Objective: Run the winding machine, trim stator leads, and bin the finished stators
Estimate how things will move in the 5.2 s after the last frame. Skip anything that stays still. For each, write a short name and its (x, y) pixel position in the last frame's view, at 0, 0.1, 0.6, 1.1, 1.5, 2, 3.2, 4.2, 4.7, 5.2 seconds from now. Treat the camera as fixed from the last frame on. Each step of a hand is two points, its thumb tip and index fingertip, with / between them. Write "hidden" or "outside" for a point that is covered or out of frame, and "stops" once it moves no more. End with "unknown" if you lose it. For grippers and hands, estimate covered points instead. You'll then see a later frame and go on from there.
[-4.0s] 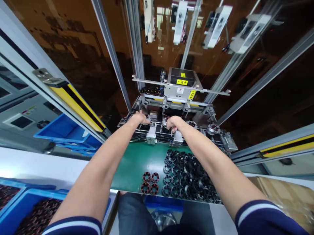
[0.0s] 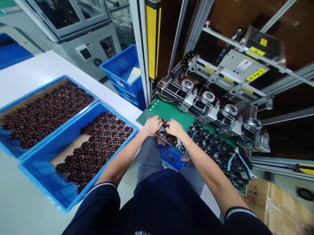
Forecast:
unwound black stator core: hidden hidden hidden (197, 128) (200, 108) (191, 96) (225, 139) (207, 110) (198, 91) (192, 94)
unwound black stator core: hidden hidden (202, 130) (204, 132) (223, 117) (220, 108) (251, 152) (230, 124) (228, 108) (217, 111)
left hand: (162, 122)/(161, 124) (162, 123)/(160, 126) (170, 126)/(170, 123) (197, 132)/(197, 130) (204, 113)/(201, 101) (195, 100)/(192, 94) (236, 140)/(228, 126) (212, 112)/(209, 108) (202, 94)/(198, 89) (194, 98)/(191, 91)
right hand: (167, 127)/(167, 127) (166, 130)/(166, 129) (197, 131)/(197, 128) (203, 135)/(204, 135) (217, 121)/(223, 112) (214, 111)/(218, 107) (266, 166)/(248, 137) (231, 126)/(230, 119) (225, 108)/(229, 103) (213, 110)/(217, 106)

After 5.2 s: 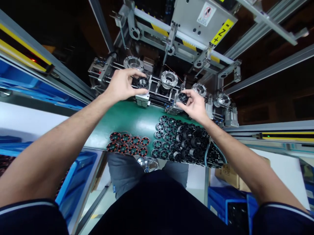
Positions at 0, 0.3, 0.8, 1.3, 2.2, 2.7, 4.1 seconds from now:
unwound black stator core: (142, 83) (138, 93) (119, 163) (112, 155) (124, 63) (133, 59) (134, 64)
unwound black stator core: (183, 99) (184, 77) (170, 74) (171, 73) (170, 76) stops
left hand: (147, 89)/(141, 78) (148, 102)/(141, 86) (120, 165)/(120, 153) (116, 160)/(114, 142) (95, 121)/(93, 115) (96, 122)/(98, 120) (150, 124)/(154, 119)
right hand: (177, 102)/(181, 92) (173, 83)/(181, 68) (168, 80)/(168, 69) (170, 84)/(167, 71) (121, 76)/(121, 55) (135, 67)/(131, 56) (173, 128)/(172, 126)

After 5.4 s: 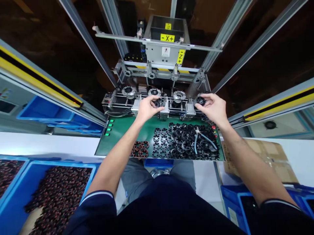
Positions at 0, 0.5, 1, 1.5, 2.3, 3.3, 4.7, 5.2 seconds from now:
unwound black stator core: (158, 103) (167, 107) (187, 119) (199, 130) (185, 106) (171, 132) (178, 98) (181, 92)
unwound black stator core: (200, 101) (193, 108) (217, 128) (223, 132) (205, 104) (209, 90) hidden hidden
left hand: (164, 109)/(160, 100) (171, 112)/(167, 103) (187, 119)/(177, 117) (207, 134)/(201, 123) (192, 112)/(184, 102) (174, 136)/(168, 128) (152, 107)/(151, 104) (136, 99)/(127, 88)
right hand: (195, 106)/(199, 98) (191, 109)/(194, 106) (224, 131)/(216, 126) (229, 138)/(215, 120) (202, 111)/(205, 97) (204, 94)/(207, 84) (177, 106)/(174, 94) (178, 99)/(179, 91)

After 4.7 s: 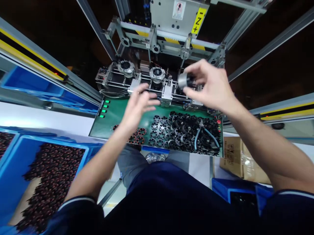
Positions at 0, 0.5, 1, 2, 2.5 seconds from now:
left hand: (150, 89)/(149, 86) (134, 78)/(123, 62) (134, 77)/(123, 63) (157, 87)/(155, 67) (164, 108)/(161, 96)
right hand: (182, 92)/(181, 76) (184, 84)/(186, 74) (186, 96)/(188, 72) (213, 100)/(216, 82) (223, 143)/(222, 135)

